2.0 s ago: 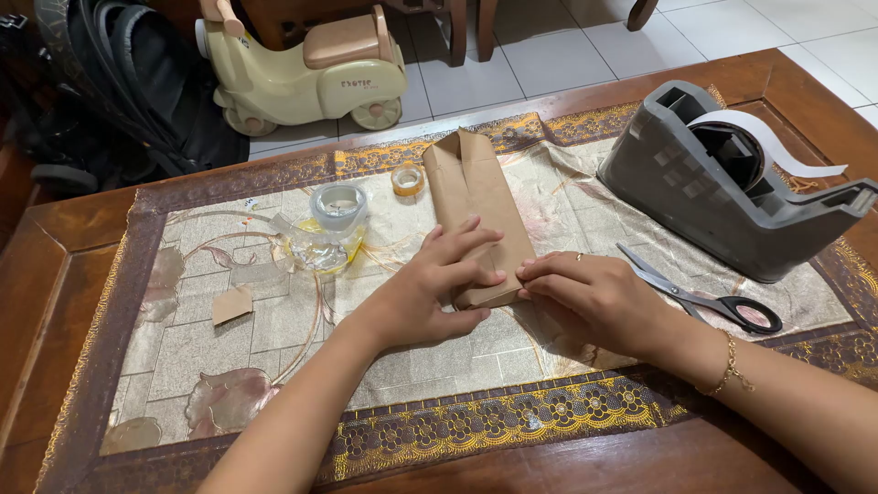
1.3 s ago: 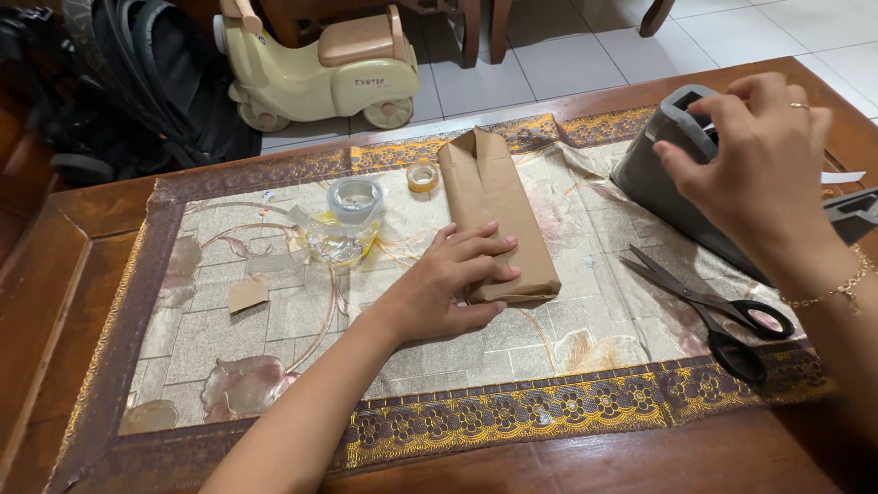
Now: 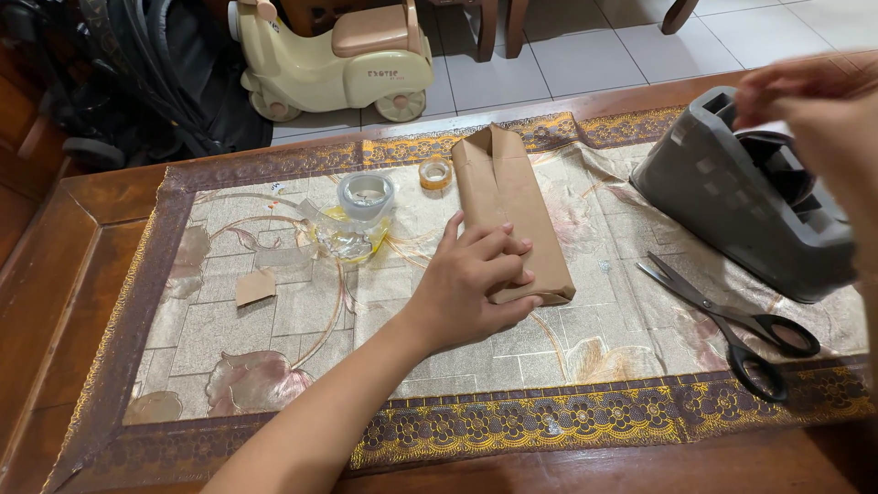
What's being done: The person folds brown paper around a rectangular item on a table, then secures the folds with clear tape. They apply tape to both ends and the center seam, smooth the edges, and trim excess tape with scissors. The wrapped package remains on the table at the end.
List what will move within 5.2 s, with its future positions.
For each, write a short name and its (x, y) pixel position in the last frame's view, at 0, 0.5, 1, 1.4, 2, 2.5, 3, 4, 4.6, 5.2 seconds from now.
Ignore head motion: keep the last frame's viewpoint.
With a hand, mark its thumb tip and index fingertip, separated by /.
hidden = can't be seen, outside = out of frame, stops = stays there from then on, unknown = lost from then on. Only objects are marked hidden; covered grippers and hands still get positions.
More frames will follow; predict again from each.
brown paper-wrapped package: (512, 217) (513, 219) (513, 220) (513, 220) (513, 220) (513, 220) (513, 220) (511, 216) (501, 205) (495, 206)
piece of clear tape: hidden hidden (573, 310) (561, 305) (566, 288) (562, 260) (570, 245) hidden hidden hidden
left hand: (532, 306)/(518, 285) (531, 343)/(522, 282) (560, 295)/(566, 302) (553, 308)/(540, 298) (551, 301)/(543, 293) (528, 268)/(527, 258) (483, 334)/(513, 279) (517, 328)/(516, 276) (504, 296)/(499, 260) (498, 295)/(496, 256)
right hand: (746, 88)/(739, 84) (584, 243)/(612, 217) (579, 297)/(609, 269) (606, 301)/(566, 241) (589, 303)/(581, 289) (588, 275)/(585, 256) (592, 247)/(585, 246) (552, 297)/(580, 247) (528, 318)/(529, 306) (509, 303)/(514, 289)

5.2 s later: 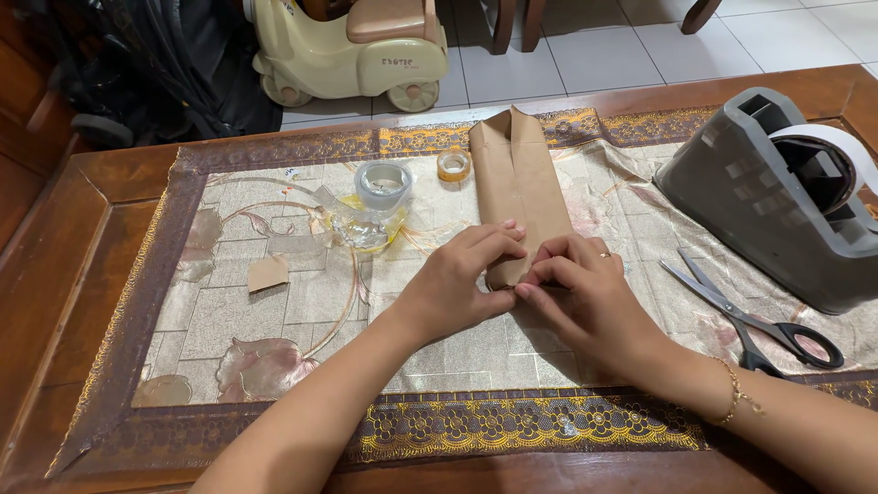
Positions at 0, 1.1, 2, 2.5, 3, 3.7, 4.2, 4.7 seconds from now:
left hand: (515, 292)/(516, 252) (516, 295)/(513, 256) (503, 294)/(514, 231) (523, 292)/(516, 239) (516, 298)/(513, 259) (522, 302)/(511, 262) (515, 304)/(508, 267) (516, 295)/(513, 262)
right hand: (526, 300)/(532, 286) (514, 281)/(541, 239) (529, 305)/(500, 288) (533, 292)/(546, 267) (523, 300)/(513, 281) (534, 297)/(529, 290) (548, 274)/(521, 263) (528, 295)/(498, 226)

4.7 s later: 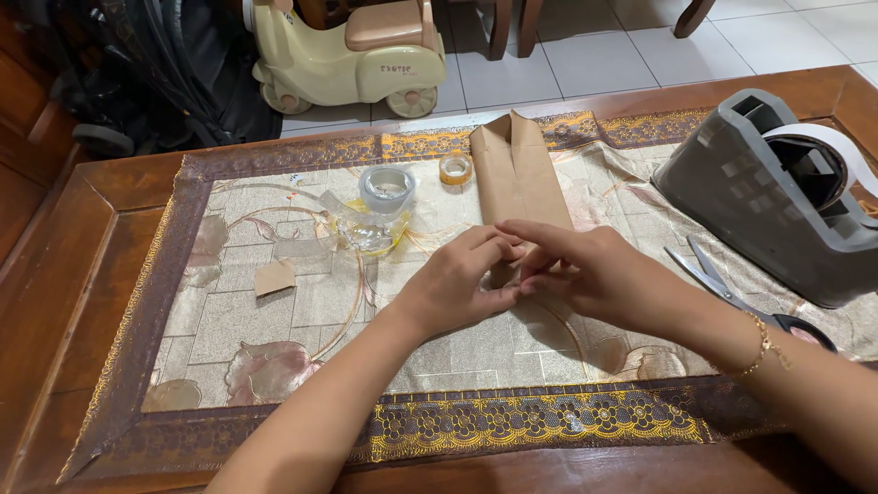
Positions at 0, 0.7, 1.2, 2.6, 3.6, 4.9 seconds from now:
right hand: (531, 291)/(500, 224) (527, 295)/(502, 229) (531, 296)/(527, 273) (522, 295)/(529, 284) (523, 289)/(532, 279) (535, 299)/(540, 265)

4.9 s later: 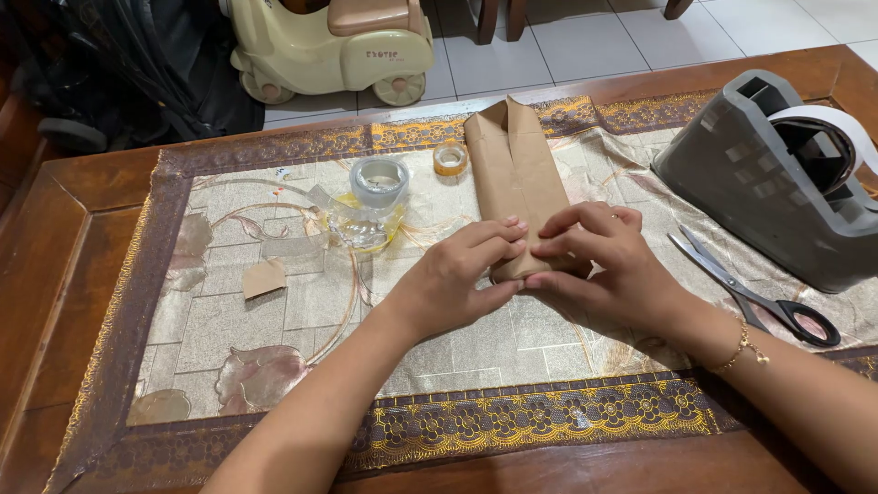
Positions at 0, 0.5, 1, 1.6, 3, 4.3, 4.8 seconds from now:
left hand: (518, 286)/(511, 260) (520, 287)/(512, 257) (521, 284)/(506, 259) (516, 286)/(513, 268) (533, 289)/(524, 242) (553, 284)/(537, 245) (543, 284)/(531, 253)
right hand: (536, 293)/(539, 258) (531, 277)/(540, 255) (530, 275)/(553, 260) (541, 302)/(520, 277) (551, 307)/(549, 283) (560, 274)/(577, 268) (567, 275)/(576, 252)

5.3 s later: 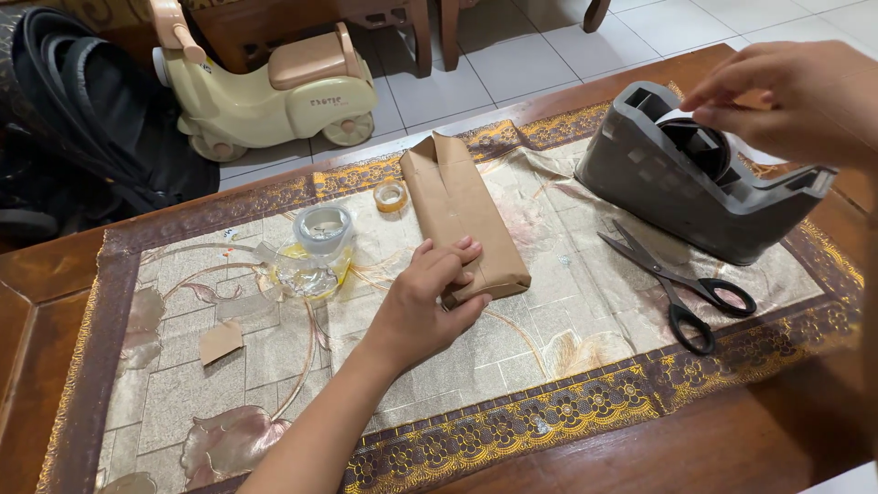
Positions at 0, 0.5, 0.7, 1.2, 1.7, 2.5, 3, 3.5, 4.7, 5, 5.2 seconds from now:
piece of clear tape: hidden hidden hidden hidden hidden (481, 215) (480, 215) (467, 238) hidden hidden hidden
left hand: (483, 302)/(462, 286) (482, 303)/(476, 261) (482, 303)/(469, 278) (481, 303)/(471, 267) (482, 305)/(474, 267) (484, 304)/(475, 266) (482, 308)/(477, 254) (484, 308)/(463, 280) (489, 304)/(475, 268) (489, 301)/(478, 259) (487, 299)/(479, 256)
right hand: (698, 122)/(688, 108) (661, 173)/(620, 182) (658, 174)/(637, 184) (689, 166)/(678, 166) (748, 93)/(743, 102) (530, 304)/(477, 214) (503, 304)/(483, 221) (499, 302)/(474, 240) (497, 307)/(483, 224) (495, 293)/(493, 227) (495, 287)/(488, 232)

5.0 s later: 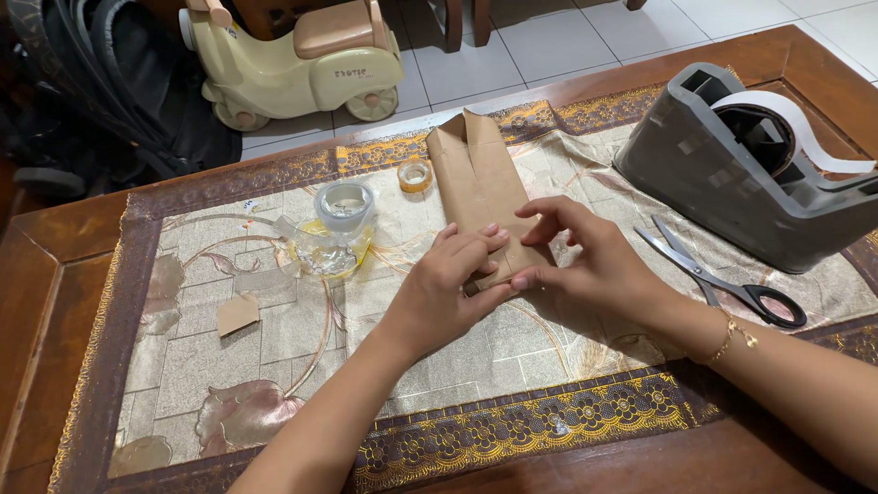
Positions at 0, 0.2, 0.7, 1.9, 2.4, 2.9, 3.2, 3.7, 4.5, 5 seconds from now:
brown paper-wrapped package: (486, 202) (487, 201) (488, 207) (494, 212) (494, 212) (491, 215) (492, 222) (582, 307) (530, 295) (528, 298)
left hand: (511, 291)/(503, 247) (509, 289)/(504, 244) (504, 276)/(493, 277) (451, 227)/(467, 225) (501, 284)/(458, 249) (475, 198)/(448, 232) (537, 233)/(461, 226) (487, 329)/(560, 242) (456, 253)/(457, 220) (470, 381)/(492, 314)
right hand: (518, 284)/(520, 215) (518, 277)/(514, 220) (545, 268)/(510, 216) (548, 214)/(543, 186) (528, 254)/(534, 191) (543, 226)/(541, 189) (563, 234)/(559, 190) (663, 252)/(617, 205) (604, 370)/(566, 309) (597, 370)/(557, 340)

